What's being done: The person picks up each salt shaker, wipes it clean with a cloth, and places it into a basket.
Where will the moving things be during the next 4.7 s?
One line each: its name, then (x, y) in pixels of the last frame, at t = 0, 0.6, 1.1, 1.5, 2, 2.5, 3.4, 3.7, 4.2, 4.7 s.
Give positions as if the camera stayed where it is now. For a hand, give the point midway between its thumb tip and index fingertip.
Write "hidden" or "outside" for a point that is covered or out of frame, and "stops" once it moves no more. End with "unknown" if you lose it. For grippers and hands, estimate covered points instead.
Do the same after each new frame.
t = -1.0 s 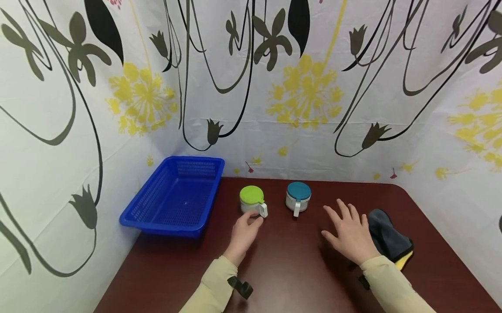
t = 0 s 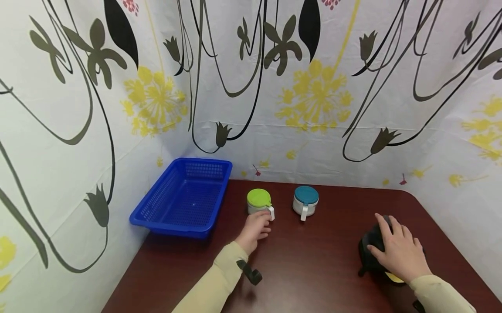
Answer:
white salt shaker with green lid: (259, 202) (259, 202) (259, 203) (265, 207) (267, 207) (269, 207) (272, 214) (275, 218) (276, 221) (277, 225)
gray and yellow cloth: (376, 244) (381, 246) (384, 247) (385, 247) (384, 248) (388, 251) (374, 227) (360, 224) (327, 221) (300, 226)
left hand: (276, 215) (275, 213) (274, 210) (273, 216) (273, 217) (274, 219) (273, 226) (274, 229) (277, 234) (280, 238)
right hand: (376, 231) (379, 240) (378, 243) (378, 243) (378, 244) (378, 244) (361, 218) (346, 210) (321, 207) (301, 217)

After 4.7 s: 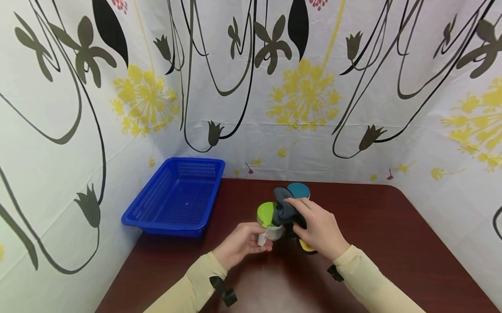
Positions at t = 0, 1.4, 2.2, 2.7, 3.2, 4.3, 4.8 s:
white salt shaker with green lid: (270, 221) (275, 223) (272, 223) (276, 227) (279, 231) (275, 233) (280, 237)
gray and yellow cloth: (289, 214) (293, 214) (284, 224) (293, 222) (295, 221) (283, 228) (294, 223)
left hand: (272, 234) (277, 235) (275, 239) (277, 243) (275, 247) (279, 244) (278, 252)
right hand: (293, 213) (299, 210) (286, 222) (296, 216) (301, 212) (286, 228) (296, 216)

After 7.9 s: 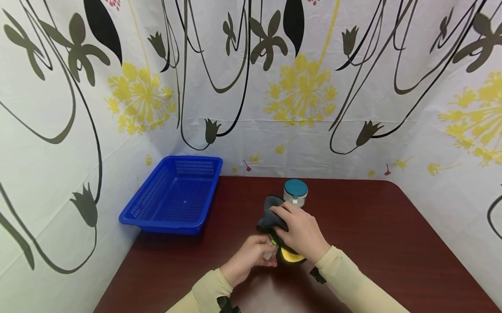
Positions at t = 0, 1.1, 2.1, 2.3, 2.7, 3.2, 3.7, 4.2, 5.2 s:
white salt shaker with green lid: (272, 243) (277, 233) (267, 216) (262, 211) (260, 212) (259, 208) (256, 204) (260, 207) (264, 212)
gray and yellow cloth: (275, 222) (288, 216) (289, 214) (289, 215) (281, 219) (277, 220) (274, 227) (277, 224) (287, 219)
left hand: (279, 249) (275, 249) (268, 229) (264, 224) (263, 225) (262, 222) (257, 218) (259, 222) (262, 228)
right hand: (277, 219) (292, 208) (292, 212) (293, 213) (282, 218) (276, 223) (275, 230) (278, 225) (289, 215)

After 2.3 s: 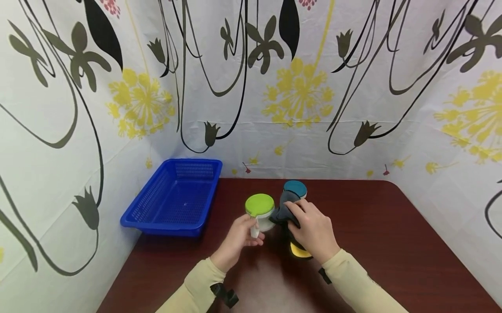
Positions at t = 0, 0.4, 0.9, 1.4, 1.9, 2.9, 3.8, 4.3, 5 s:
gray and yellow cloth: (287, 215) (279, 219) (275, 219) (273, 227) (275, 224) (285, 219) (283, 227) (283, 227) (286, 220)
right hand: (291, 213) (280, 218) (274, 223) (273, 230) (276, 225) (287, 215) (286, 225) (286, 224) (290, 215)

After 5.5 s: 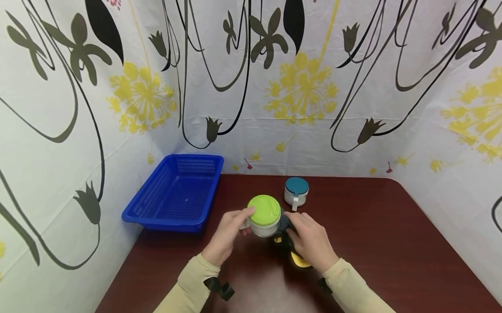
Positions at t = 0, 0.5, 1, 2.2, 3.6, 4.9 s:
white salt shaker with green lid: (264, 216) (263, 218) (265, 227) (272, 231) (272, 238) (274, 251)
left hand: (257, 217) (255, 215) (259, 221) (264, 225) (265, 229) (271, 239)

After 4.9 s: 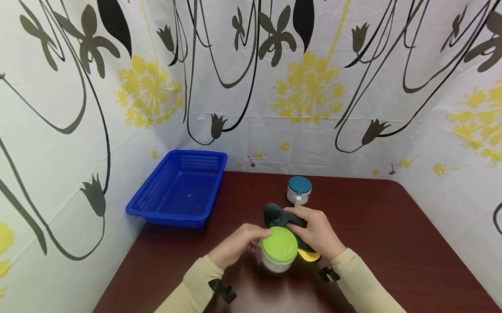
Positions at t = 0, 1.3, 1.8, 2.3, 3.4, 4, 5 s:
white salt shaker with green lid: (278, 249) (282, 253) (286, 257) (279, 243) (270, 216) (271, 212) (278, 211)
gray and yellow cloth: (289, 222) (286, 225) (286, 225) (297, 225) (298, 229) (297, 233) (286, 247)
left hand: (275, 237) (279, 240) (281, 243) (275, 231) (262, 214) (265, 215) (271, 221)
right hand: (289, 219) (285, 227) (288, 225) (293, 220) (296, 220) (295, 222) (282, 238)

